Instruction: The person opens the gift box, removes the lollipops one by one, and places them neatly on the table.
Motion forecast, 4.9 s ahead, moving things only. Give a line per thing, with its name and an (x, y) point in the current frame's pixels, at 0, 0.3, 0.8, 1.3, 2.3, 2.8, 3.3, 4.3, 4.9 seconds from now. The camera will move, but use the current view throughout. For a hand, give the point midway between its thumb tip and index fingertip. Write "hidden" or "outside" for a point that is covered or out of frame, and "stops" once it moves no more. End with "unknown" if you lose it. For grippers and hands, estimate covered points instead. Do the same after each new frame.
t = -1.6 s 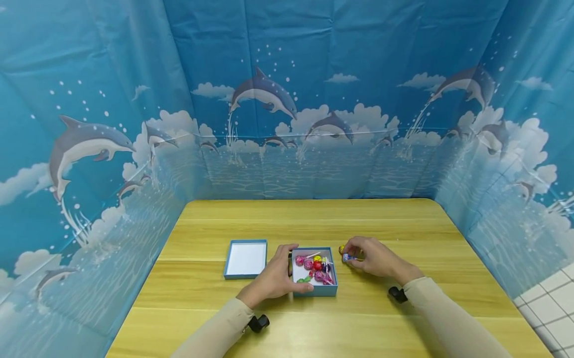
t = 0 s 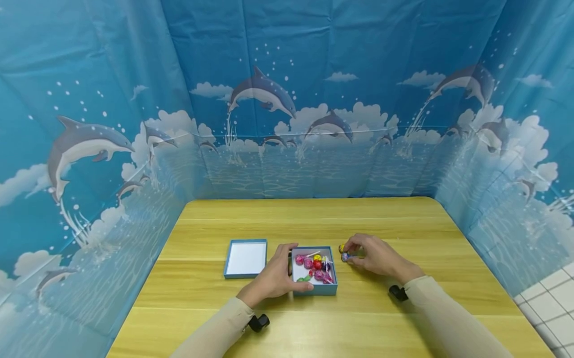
green lollipop: (302, 279) (302, 279) (302, 279) (302, 279) (302, 279) (302, 279) (303, 281) (301, 279) (301, 265)
right hand: (355, 256) (355, 256) (349, 251) (338, 251) (313, 269) (310, 280) (309, 284) (310, 280) (309, 268)

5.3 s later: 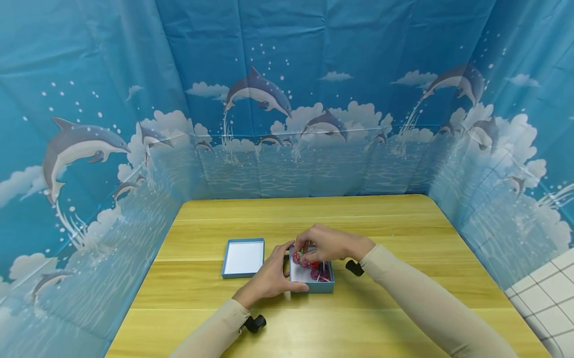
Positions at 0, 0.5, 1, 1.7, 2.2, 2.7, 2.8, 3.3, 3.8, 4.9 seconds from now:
green lollipop: (299, 255) (300, 246) (309, 242) (327, 243) (337, 247) (347, 254) (348, 257) (348, 263) stops
right hand: (307, 257) (309, 249) (317, 244) (334, 245) (344, 250) (354, 256) (356, 258) stops

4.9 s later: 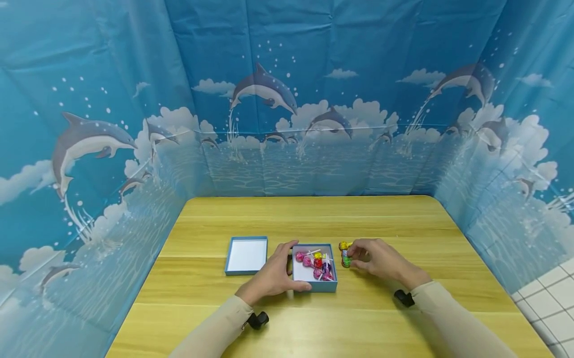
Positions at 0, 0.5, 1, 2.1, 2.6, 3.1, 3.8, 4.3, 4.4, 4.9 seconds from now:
right hand: (358, 261) (356, 253) (347, 249) (324, 253) (320, 256) (320, 260) (323, 262) (322, 259) stops

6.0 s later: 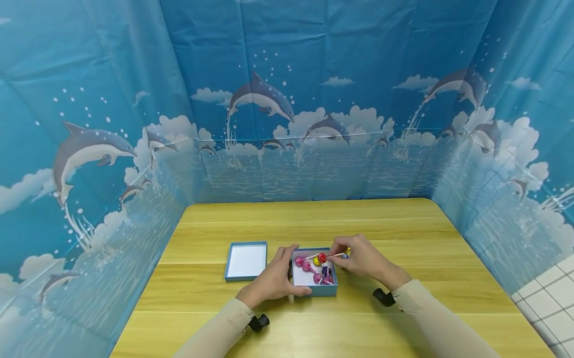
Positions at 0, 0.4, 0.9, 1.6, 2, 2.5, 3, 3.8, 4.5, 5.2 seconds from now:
red lollipop: (322, 258) (326, 257) (334, 256) (343, 261) (347, 266) (347, 273) stops
right hand: (338, 259) (342, 259) (349, 259) (359, 263) (364, 268) (363, 275) (362, 276) (363, 276) (364, 275) (360, 270)

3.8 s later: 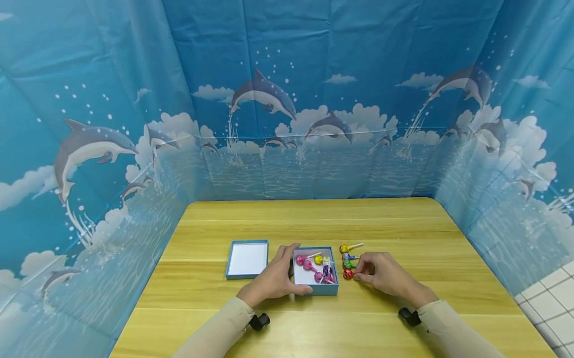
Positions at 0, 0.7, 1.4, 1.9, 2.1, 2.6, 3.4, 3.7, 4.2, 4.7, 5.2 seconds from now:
right hand: (364, 276) (365, 275) (362, 270) (354, 265) (349, 262) (332, 258) (313, 266) (311, 267) (311, 274) (310, 274) (315, 264)

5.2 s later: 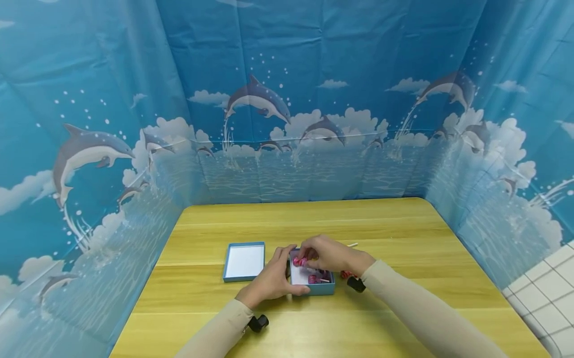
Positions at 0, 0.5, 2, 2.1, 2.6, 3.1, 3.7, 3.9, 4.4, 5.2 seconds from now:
pink lollipop: (303, 262) (306, 252) (336, 248) (338, 250) (345, 262) (347, 276) (348, 282) stops
right hand: (311, 263) (313, 252) (343, 250) (345, 252) (353, 262) (356, 276) (354, 282) stops

